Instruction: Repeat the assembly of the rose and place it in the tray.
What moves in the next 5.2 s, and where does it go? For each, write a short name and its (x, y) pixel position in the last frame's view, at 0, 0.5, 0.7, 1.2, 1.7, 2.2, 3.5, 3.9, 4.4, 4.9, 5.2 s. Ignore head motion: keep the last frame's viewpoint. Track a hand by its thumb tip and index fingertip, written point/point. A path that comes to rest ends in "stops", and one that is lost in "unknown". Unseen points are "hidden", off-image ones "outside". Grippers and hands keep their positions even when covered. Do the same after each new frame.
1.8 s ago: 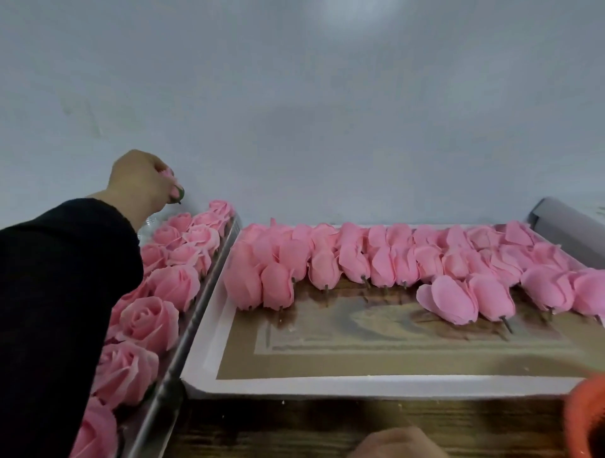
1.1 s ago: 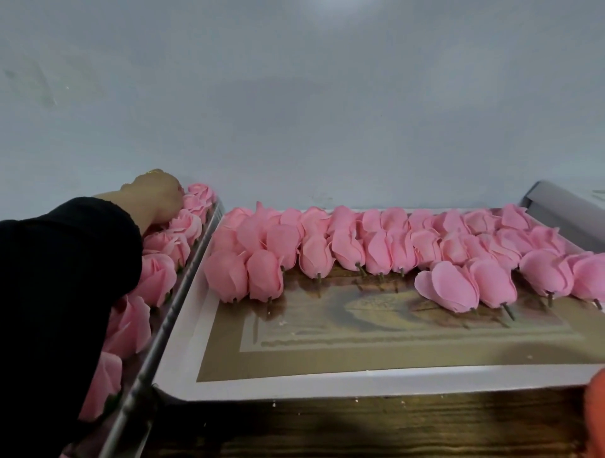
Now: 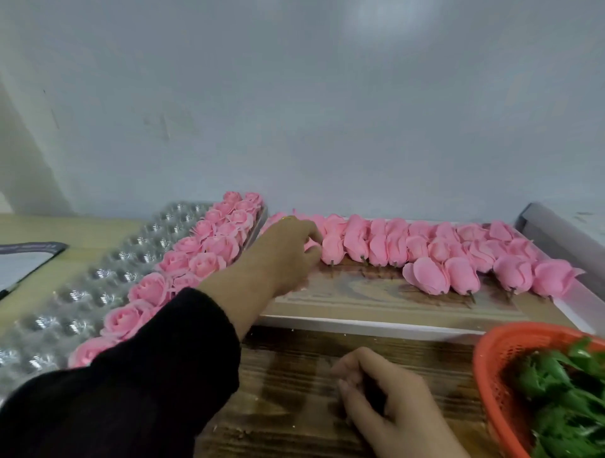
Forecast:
pink rose head: (427, 276) (427, 276) (427, 276) (427, 276) (423, 255) (359, 304) (321, 345) (319, 355) (317, 357) (319, 360) (301, 352)
left hand: (319, 239)/(324, 235) (342, 326)/(345, 302) (337, 333)/(343, 317) (404, 283)/(399, 279) (445, 280)/(412, 250) (384, 314)/(353, 265) (367, 355)/(371, 333) (368, 381)/(364, 361) (362, 364)/(363, 367) (363, 365)/(363, 369) (354, 339)/(352, 344)
right hand: (334, 384)/(326, 365) (357, 378)/(350, 386) (348, 387)/(351, 403) (423, 339)/(400, 344) (449, 326)/(438, 335) (394, 328)/(395, 332) (327, 374)/(325, 347) (335, 362)/(341, 362) (339, 363)/(350, 367) (341, 364)/(348, 379) (312, 391)/(332, 357)

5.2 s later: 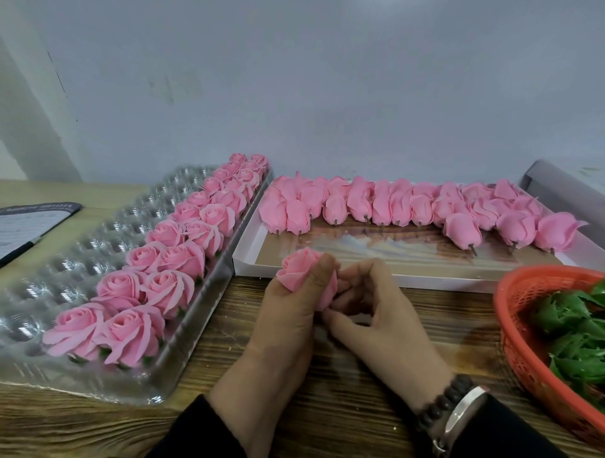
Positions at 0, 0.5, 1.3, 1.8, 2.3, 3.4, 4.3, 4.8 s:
pink rose head: (305, 275) (309, 276) (327, 281) (306, 271) (314, 283) (310, 275) (301, 272) (315, 281)
left hand: (354, 261)/(353, 271) (342, 265)/(361, 272) (361, 292)/(351, 283) (350, 273)/(359, 273) (356, 269)/(363, 276) (336, 285)/(321, 260) (338, 274)/(328, 257) (349, 268)/(362, 277)
right hand: (316, 315)/(334, 283) (310, 310)/(325, 280) (340, 298)/(337, 302) (334, 311)/(340, 282) (312, 311)/(315, 306) (330, 298)/(306, 279) (345, 291)/(357, 269) (313, 303)/(311, 310)

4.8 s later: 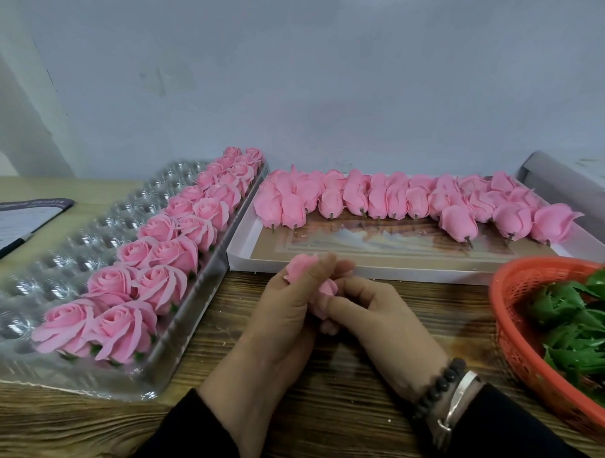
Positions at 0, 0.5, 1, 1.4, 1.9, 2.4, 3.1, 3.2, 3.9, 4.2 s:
pink rose head: (309, 275) (314, 274) (336, 282) (332, 290) (290, 270) (303, 277) (332, 295) (333, 297) (342, 278) (345, 284)
left hand: (343, 261)/(357, 270) (343, 281)/(330, 259) (366, 314)/(324, 219) (354, 306)/(347, 287) (337, 262)/(342, 264) (333, 254)/(346, 265) (359, 313)/(325, 219) (367, 319)/(324, 220) (341, 275)/(333, 273) (339, 282)/(334, 276)
right hand: (307, 297)/(305, 304) (324, 290)/(326, 255) (338, 284)/(341, 273) (326, 300)/(322, 288) (320, 311)/(328, 278) (302, 300)/(303, 300) (315, 303)/(313, 293) (320, 296)/(321, 293) (322, 312)/(329, 235) (339, 291)/(335, 269)

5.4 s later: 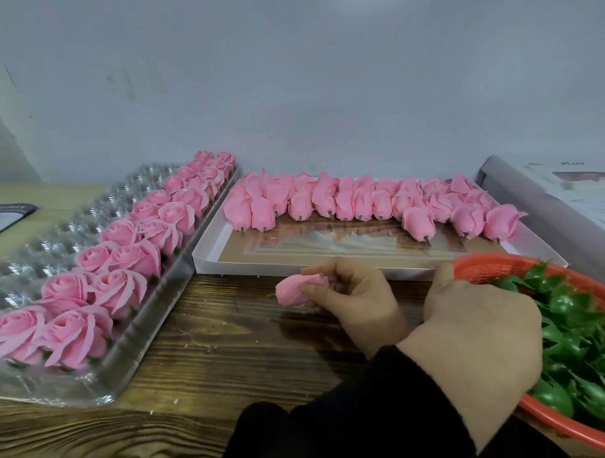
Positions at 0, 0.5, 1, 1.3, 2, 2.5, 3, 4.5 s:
pink rose head: (300, 290) (300, 290) (302, 288) (308, 282) (294, 273) (307, 272) (312, 275) (242, 271)
green plastic calyx: hidden hidden (443, 267) (240, 261) (265, 273) (276, 273) (292, 277) (268, 297)
right hand: (301, 290)/(299, 276) (298, 291)/(297, 274) (305, 283)/(304, 269) (306, 282)/(306, 275) (290, 283)/(293, 254) (300, 280)/(299, 271) (306, 281)/(298, 269) (261, 312)/(270, 284)

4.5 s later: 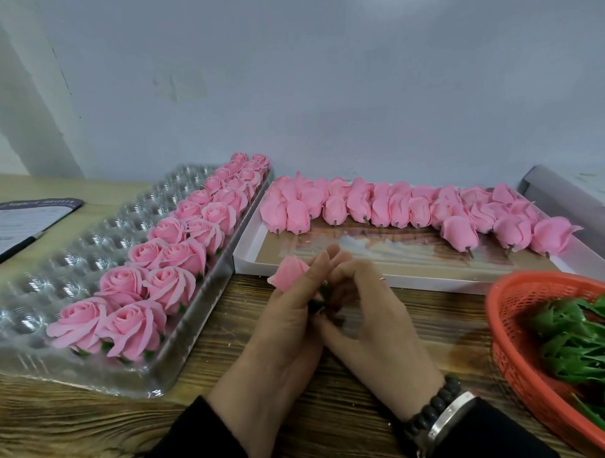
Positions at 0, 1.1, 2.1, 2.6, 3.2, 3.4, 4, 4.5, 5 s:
pink rose head: (291, 275) (306, 273) (345, 303) (363, 312) (347, 299) (337, 293) (357, 306) (354, 303) (369, 310)
left hand: (331, 257)/(346, 245) (356, 277)/(357, 271) (376, 321)/(379, 316) (367, 326)/(389, 304) (369, 311)/(379, 309) (373, 300)/(373, 304) (376, 306)/(393, 302) (373, 310)/(385, 314) (372, 313)/(386, 284)
right hand: (307, 317)/(321, 289) (331, 292)/(332, 267) (359, 271)/(331, 256) (322, 295)/(303, 290) (317, 335)/(316, 259) (341, 290)/(332, 249) (325, 293)/(304, 282) (312, 325)/(309, 275) (330, 285)/(305, 284)

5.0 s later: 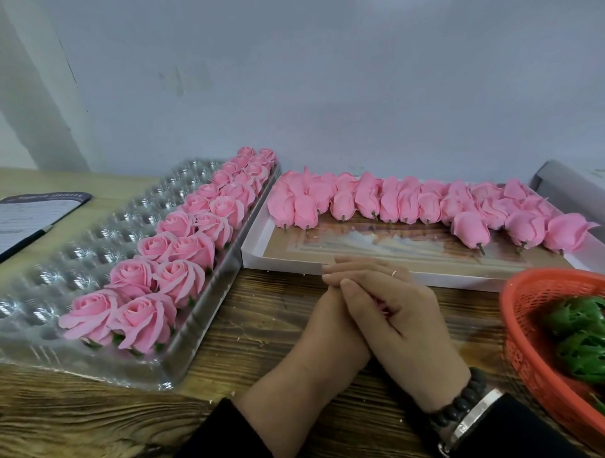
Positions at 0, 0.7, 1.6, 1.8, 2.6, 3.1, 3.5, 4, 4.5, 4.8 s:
pink rose head: (380, 305) (356, 302) (360, 297) (360, 294) (364, 302) (375, 300) (371, 311) (374, 303) (375, 308) (356, 292)
left hand: (383, 308)/(397, 280) (389, 297)/(399, 302) (387, 307)/(386, 313) (393, 295)/(397, 291) (392, 307)/(398, 318) (387, 298)/(404, 301) (397, 339)/(394, 363) (384, 303)/(400, 309) (388, 329)/(393, 343) (380, 296)/(385, 295)
right hand: (342, 280)/(315, 278) (351, 279)/(326, 251) (334, 329)/(329, 254) (334, 305)/(327, 247) (324, 315)/(322, 253) (341, 282)/(318, 268) (332, 305)/(308, 287) (343, 284)/(317, 276) (336, 301)/(308, 284) (333, 318)/(332, 248)

